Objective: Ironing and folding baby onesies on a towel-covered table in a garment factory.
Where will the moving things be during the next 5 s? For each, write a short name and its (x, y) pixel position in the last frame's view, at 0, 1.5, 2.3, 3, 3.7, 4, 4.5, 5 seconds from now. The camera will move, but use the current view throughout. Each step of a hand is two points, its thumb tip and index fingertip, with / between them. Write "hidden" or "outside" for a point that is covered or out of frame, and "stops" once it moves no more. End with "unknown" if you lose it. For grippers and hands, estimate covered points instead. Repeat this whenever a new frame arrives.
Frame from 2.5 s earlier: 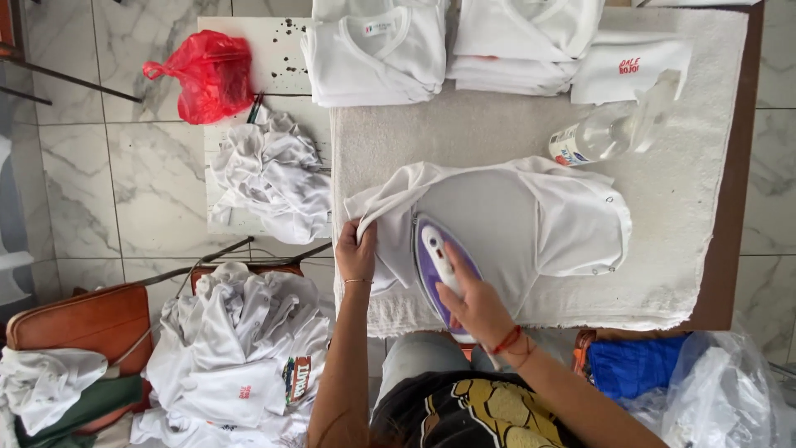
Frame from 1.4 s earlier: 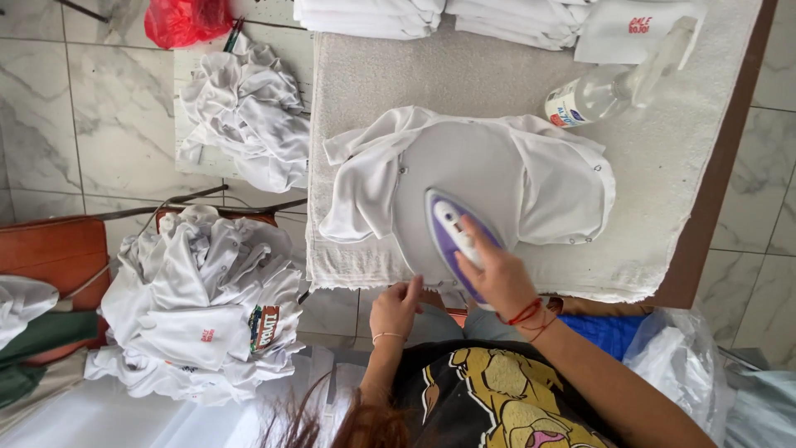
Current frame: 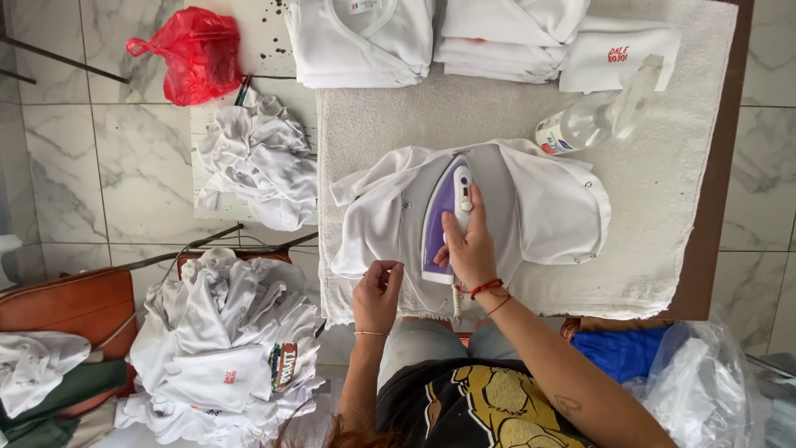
purple and white iron: (453, 221) (613, 275) (668, 240) stops
white baby onesie with orange bear print: (473, 212) (478, 225) (454, 223) (457, 221) (448, 225) stops
left hand: (397, 269)/(400, 271) (472, 219)/(475, 217) (466, 287)/(452, 289) (460, 267)/(448, 274) (431, 246)/(419, 254) (424, 244)/(427, 255) (412, 243)/(414, 242) (412, 242)/(420, 220)
right hand: (446, 214)/(473, 185) (631, 284)/(648, 244) (602, 218)/(600, 212) (510, 272)/(516, 266) (479, 192)/(473, 195) (473, 197)/(473, 189) (465, 185)/(470, 182) (676, 251)/(728, 243)

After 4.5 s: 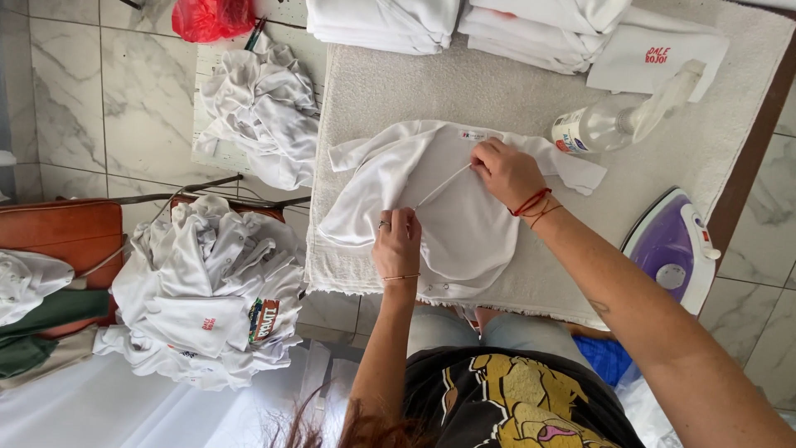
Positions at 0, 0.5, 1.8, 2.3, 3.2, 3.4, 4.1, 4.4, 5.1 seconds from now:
purple and white iron: (672, 253) (672, 253) (455, 204) (467, 225) (659, 255) (692, 254) (711, 244) stops
white baby onesie with orange bear print: (442, 205) (446, 204) (444, 196) (444, 196) (444, 196) (444, 196) (458, 200) (453, 198) (461, 197)
clear spray bottle: (613, 122) (613, 122) (613, 122) (613, 122) (613, 122) (650, 124) (726, 107) stops
left hand: (409, 219)/(410, 219) (409, 219)/(421, 196) (391, 206)/(401, 193) (382, 212)/(391, 205) (571, 197)/(563, 134) (647, 154)/(656, 88) (548, 191)/(560, 161) (524, 195)/(557, 147) (546, 189)/(573, 146)
right hand: (473, 167)/(479, 165) (680, 269)/(737, 269) (455, 199)/(496, 178) (465, 224)/(505, 199) (654, 270)/(667, 227) (681, 268)/(690, 225) (626, 176)/(624, 153) (639, 175)/(644, 167) (629, 164)/(642, 149)

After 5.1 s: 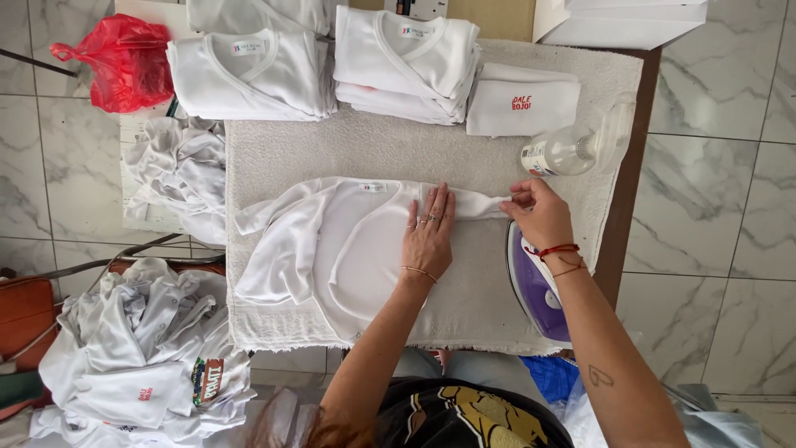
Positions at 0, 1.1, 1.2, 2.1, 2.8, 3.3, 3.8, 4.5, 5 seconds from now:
purple and white iron: (539, 281) (534, 284) (522, 290) (499, 254) (533, 262) (533, 262) (533, 262) (533, 262) (411, 292)
white baby onesie with orange bear print: (361, 249) (359, 255) (359, 255) (338, 266) (311, 266) (393, 282) (395, 263) (348, 226) (333, 230)
left hand: (439, 233)/(452, 194) (466, 242)/(494, 220) (439, 260)/(464, 240) (282, 282)/(263, 264) (336, 338)/(326, 331) (382, 244)/(385, 227) (248, 265)/(250, 264) (389, 323)/(386, 308) (402, 338)/(402, 344)
right hand: (501, 206)/(512, 192) (529, 286)/(556, 263) (522, 293)/(538, 263) (495, 239)/(527, 222) (308, 301)/(331, 268) (440, 313)/(432, 285) (607, 241)/(601, 224) (537, 275)/(560, 265) (407, 302)/(388, 280)

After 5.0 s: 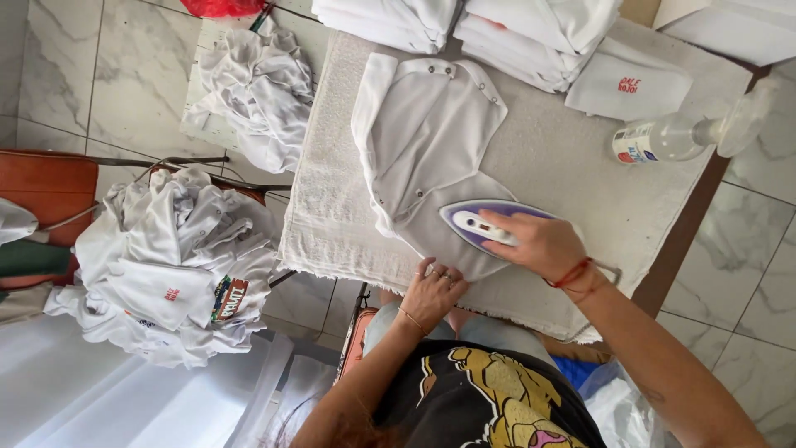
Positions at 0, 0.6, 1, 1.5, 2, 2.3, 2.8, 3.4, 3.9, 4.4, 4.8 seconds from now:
purple and white iron: (498, 230) (482, 216) (453, 254) (496, 229) (440, 226) (502, 216) (490, 262) (492, 274) (478, 273) (463, 262) (500, 278)
left hand: (462, 282)/(461, 287) (398, 238)/(382, 241) (383, 219)/(375, 223) (375, 227)/(369, 230) (372, 230)/(366, 231) (376, 228)/(367, 229) (403, 252)/(411, 250) (422, 289)/(422, 292) (370, 284)/(374, 286) (367, 276)/(371, 278) (364, 265)/(369, 268)
right hand: (489, 240)/(478, 213) (473, 230)/(475, 196) (435, 274)/(426, 241) (485, 246)/(484, 217) (427, 251)/(407, 224) (499, 237)/(489, 204) (473, 285)/(458, 252) (474, 295)/(458, 264) (462, 294)/(446, 263) (444, 283)/(429, 250) (482, 299)/(468, 267)

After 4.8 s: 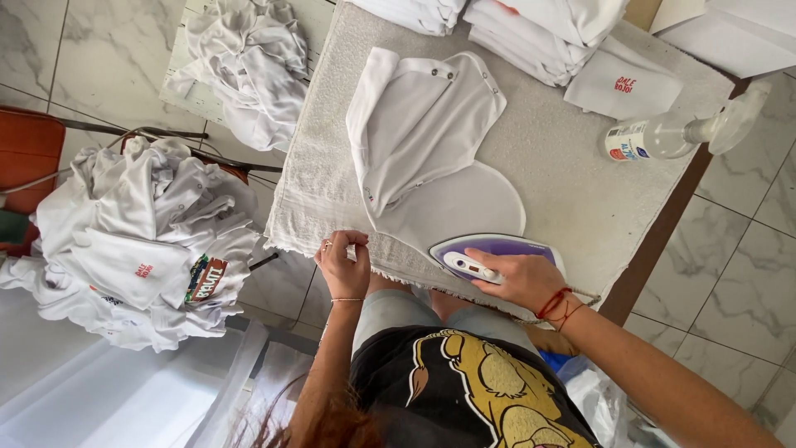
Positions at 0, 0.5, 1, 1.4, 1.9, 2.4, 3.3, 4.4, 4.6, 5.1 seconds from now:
purple and white iron: (495, 263) (471, 248) (500, 214) (584, 251) (594, 257) stops
white baby onesie with orange bear print: (429, 152) (429, 152) (437, 154) (441, 157) (447, 311) (456, 306) (427, 180) (407, 176) (404, 171) (402, 172)
left hand: (359, 244)/(365, 247) (369, 236)/(359, 224) (395, 216)/(381, 222) (411, 202)/(405, 171) (459, 293)/(431, 296) (356, 298)/(339, 317) (452, 287)/(455, 256) (425, 193)/(415, 187) (418, 194)/(412, 194) (414, 201)/(408, 198)
right hand: (477, 283)/(465, 250) (454, 266)/(447, 231) (494, 210)/(510, 183) (598, 244)/(624, 229) (514, 247)/(497, 248) (550, 338)/(547, 328) (523, 209)/(529, 210) (427, 179)/(435, 176) (431, 174)/(440, 178) (422, 183)/(427, 176)

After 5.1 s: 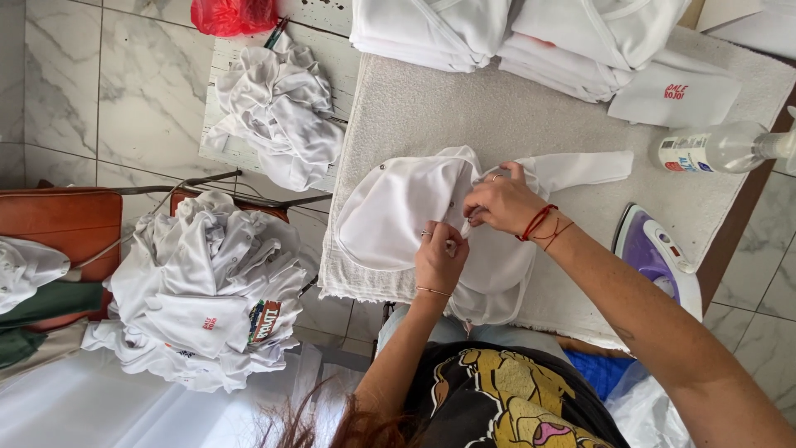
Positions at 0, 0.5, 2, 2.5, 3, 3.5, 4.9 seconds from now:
white baby onesie with orange bear print: (448, 218) (447, 219) (529, 247) (518, 248) (512, 240) (508, 212) (511, 215)
left hand: (461, 242)/(455, 242) (459, 243)/(455, 238) (563, 350)/(581, 330) (399, 186)/(400, 173) (489, 150)/(469, 150) (467, 149)/(454, 142) (545, 195)/(544, 185)
right hand: (468, 223)/(472, 216) (449, 203)/(457, 202) (596, 226)/(544, 234) (565, 229)/(568, 220) (567, 202)/(565, 199) (590, 137)/(595, 137) (558, 189)/(561, 182)

